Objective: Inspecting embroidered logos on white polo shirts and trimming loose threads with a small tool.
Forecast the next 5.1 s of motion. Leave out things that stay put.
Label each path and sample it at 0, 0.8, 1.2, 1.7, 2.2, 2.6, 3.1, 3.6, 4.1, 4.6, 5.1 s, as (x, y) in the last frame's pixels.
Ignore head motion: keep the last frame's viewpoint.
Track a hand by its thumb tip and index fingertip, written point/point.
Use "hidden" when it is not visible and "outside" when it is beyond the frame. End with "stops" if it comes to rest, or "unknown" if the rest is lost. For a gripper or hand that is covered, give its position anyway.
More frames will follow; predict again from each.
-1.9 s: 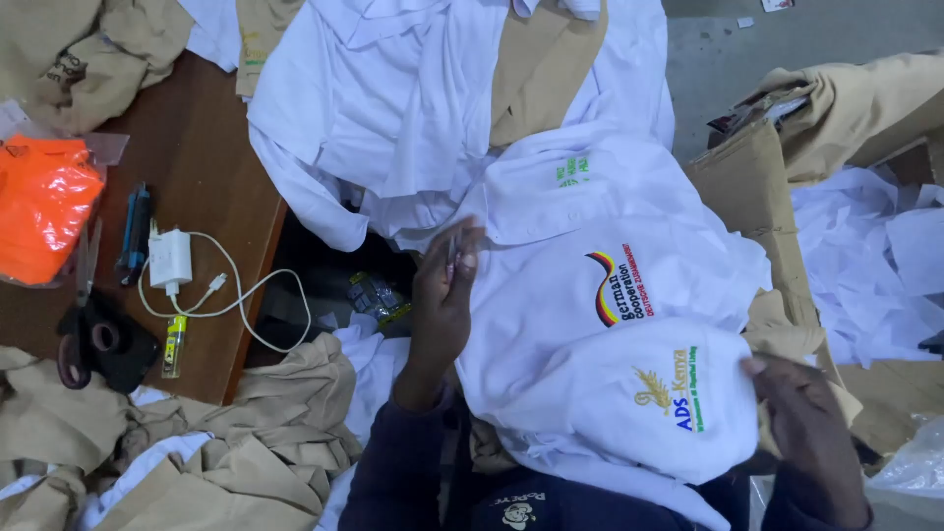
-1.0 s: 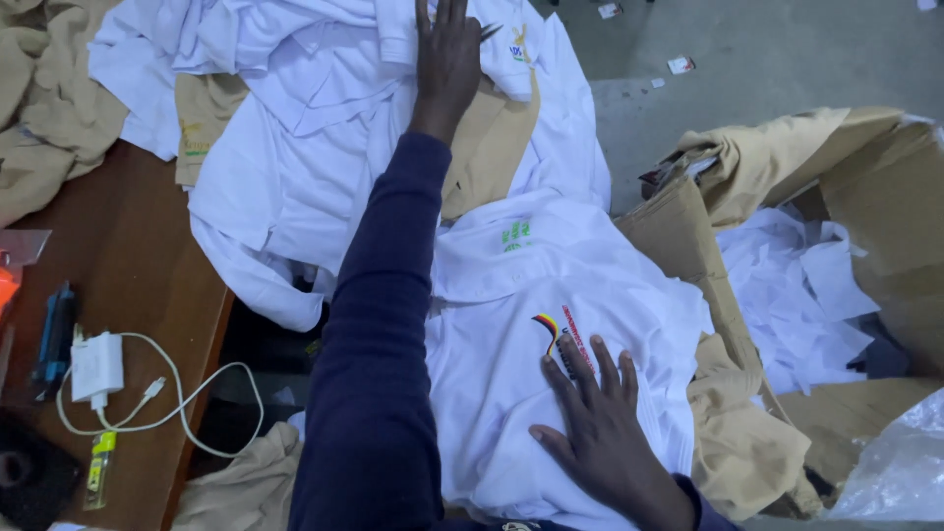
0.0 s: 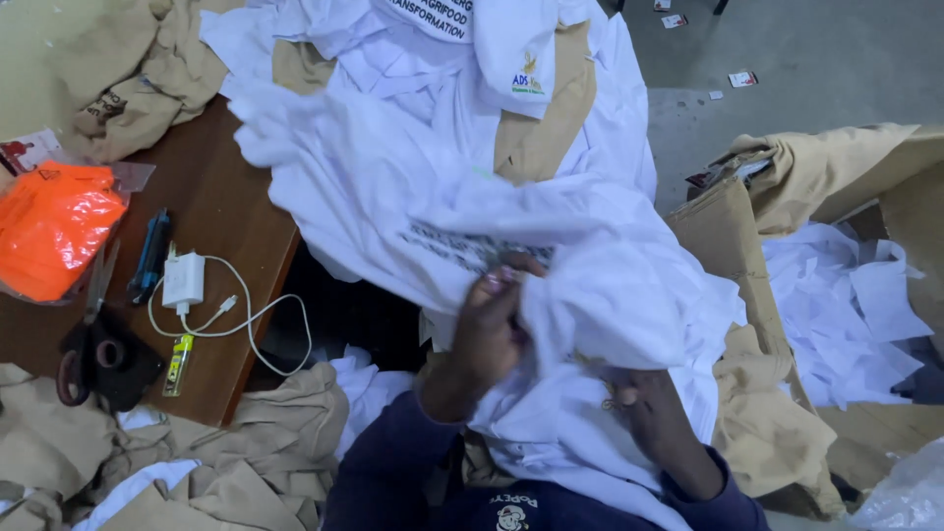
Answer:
small thread snips: (499, 277) (584, 380) (590, 396) (613, 384) (596, 442) (599, 423) outside (621, 421) (614, 447) (631, 440) (627, 439)
white polo shirt with embroidered logos: (494, 236) (561, 325) (557, 337) (576, 327) (604, 323) (604, 323) (613, 336) (607, 324) (593, 319) stops
left hand: (530, 280)/(532, 275) (607, 392)/(593, 328) (614, 402)/(614, 393) (643, 402)/(636, 354) (625, 469)/(620, 407) (624, 430)/(627, 415) (667, 527)/(700, 498) (611, 409)/(636, 388) (632, 463)/(631, 407) (625, 456)/(631, 414) (619, 455)/(628, 414)
right hand: (629, 392)/(588, 356) (606, 429)/(636, 424) (671, 493)/(711, 517) (658, 430)/(669, 423) (732, 378)/(747, 385) (823, 414)/(789, 417) (724, 442)/(719, 400) (661, 377)/(650, 401) (641, 421)/(634, 394) (660, 401)/(653, 405) (661, 406)/(651, 401)

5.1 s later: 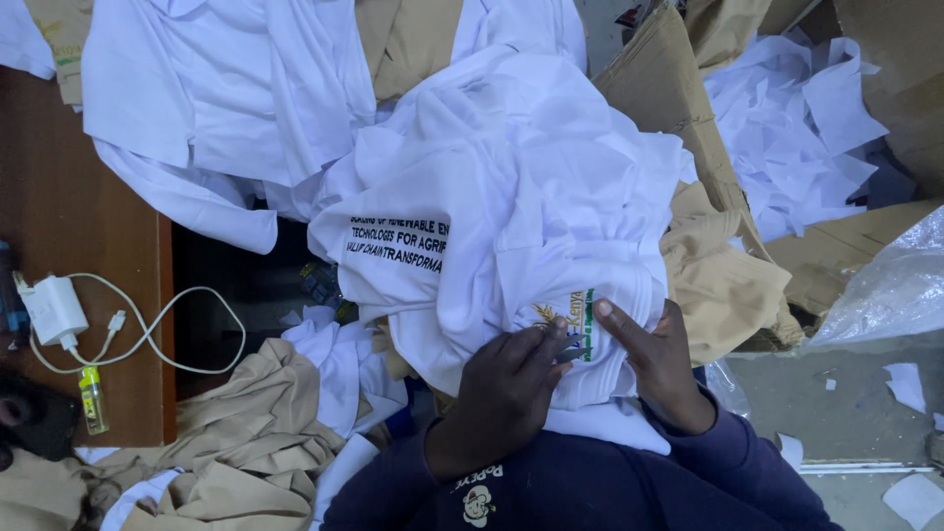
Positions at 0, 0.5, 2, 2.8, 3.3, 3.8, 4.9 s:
small thread snips: (569, 348) (570, 348) (577, 349) (583, 352) (584, 348) (585, 351) (580, 321)
left hand: (564, 365)/(565, 323) (569, 359)/(573, 326) (573, 364)/(577, 323) (579, 363)/(584, 325) (571, 353)/(581, 325) (572, 361)/(584, 335) (577, 332)/(587, 305)
right hand: (599, 304)/(591, 299) (602, 313)/(596, 292) (610, 305)/(602, 300) (611, 309)/(600, 297) (610, 313)/(603, 310) (609, 316)/(602, 311) (617, 290)/(611, 301)

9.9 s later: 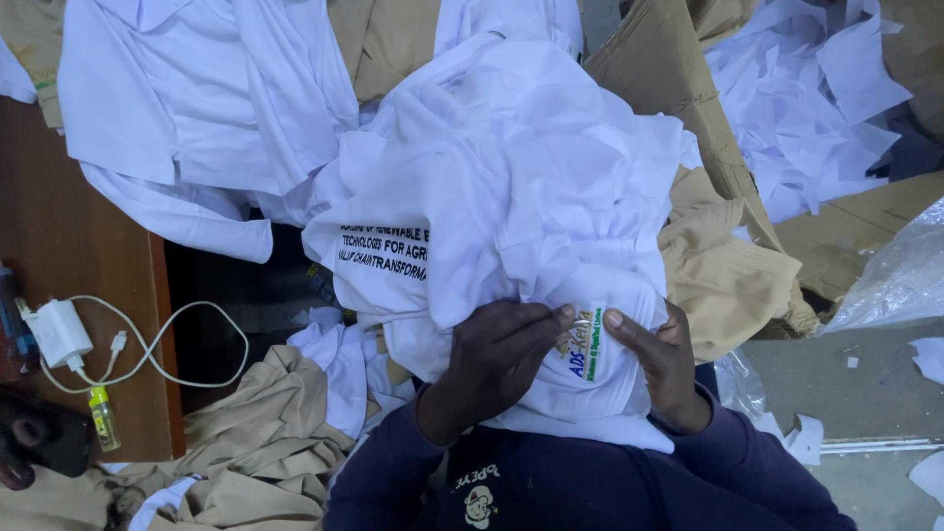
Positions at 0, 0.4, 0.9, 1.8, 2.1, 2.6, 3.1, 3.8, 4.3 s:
small thread snips: (565, 330) (569, 331) (563, 331) (559, 307) (570, 370) (563, 358) stops
left hand: (557, 332)/(577, 317) (560, 335)/(579, 315) (560, 334)/(575, 316) (561, 321)/(560, 285) (569, 384)/(571, 354) (566, 368)/(557, 338) (561, 368)/(553, 340) (556, 354)/(554, 339) (557, 353)/(548, 338)
right hand: (602, 305)/(598, 305) (601, 305)/(600, 301) (600, 308)/(600, 305) (572, 345)/(576, 311) (604, 315)/(592, 291) (589, 346)/(590, 317) (608, 324)/(601, 294) (626, 338)/(599, 329) (631, 351)/(618, 330)

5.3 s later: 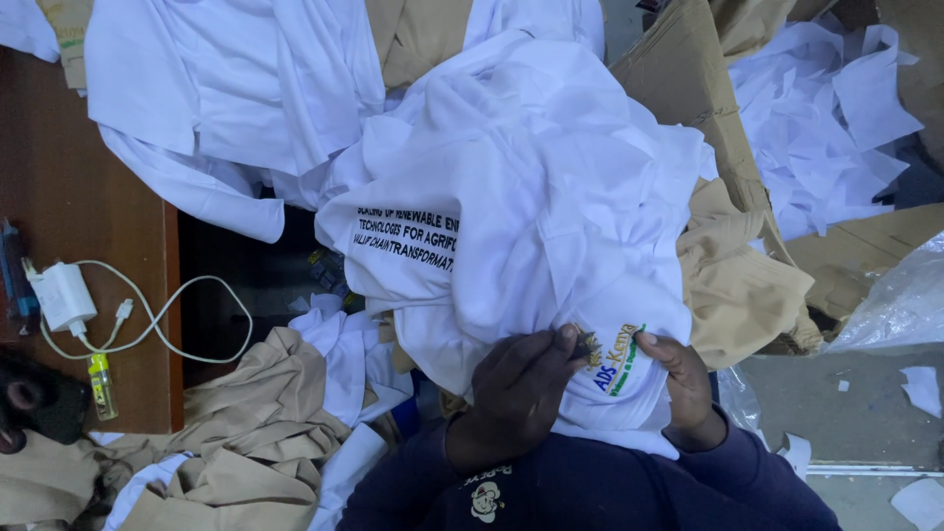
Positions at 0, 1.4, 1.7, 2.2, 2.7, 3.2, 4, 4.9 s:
small thread snips: (578, 347) (571, 334) (572, 337) (563, 347) (561, 326) (566, 331) (561, 324) (577, 334)
left hand: (581, 355)/(573, 333) (565, 343)/(558, 323) (569, 347)/(560, 324) (557, 363)/(554, 332) (556, 337)/(556, 319) (564, 340)/(562, 315) (555, 330)/(559, 310) (571, 354)/(568, 321)
right hand: (646, 376)/(645, 343) (650, 336)/(591, 321) (649, 343)/(606, 315) (654, 321)/(600, 306) (642, 320)/(580, 307) (638, 326)/(590, 311) (633, 320)/(592, 309) (621, 355)/(633, 323)

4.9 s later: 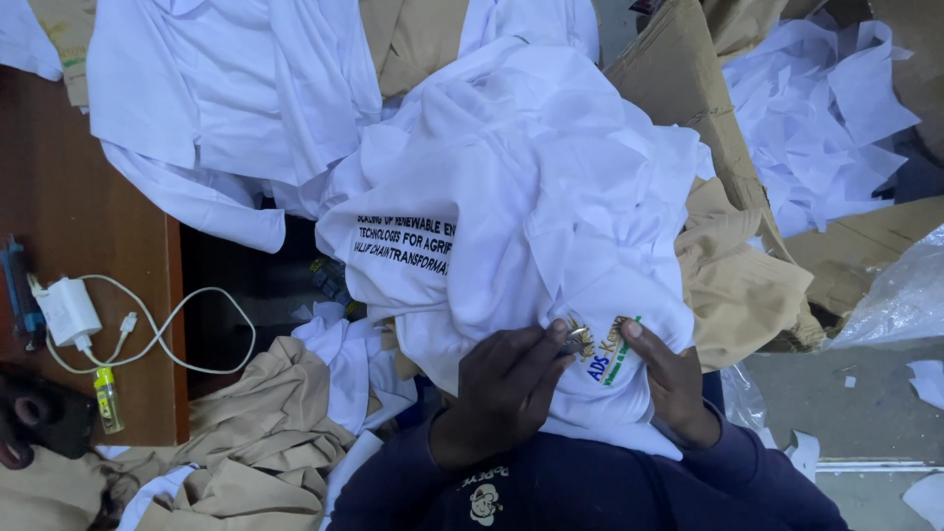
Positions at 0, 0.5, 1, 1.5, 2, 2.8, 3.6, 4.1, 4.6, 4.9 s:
right hand: (620, 357)/(631, 325) (627, 329)/(620, 304) (620, 362)/(629, 326) (608, 369)/(622, 330) (604, 365)/(620, 328) (617, 331)/(613, 300) (620, 323)/(619, 296) (615, 327)/(612, 295) (622, 313)/(613, 294) (617, 343)/(616, 314)

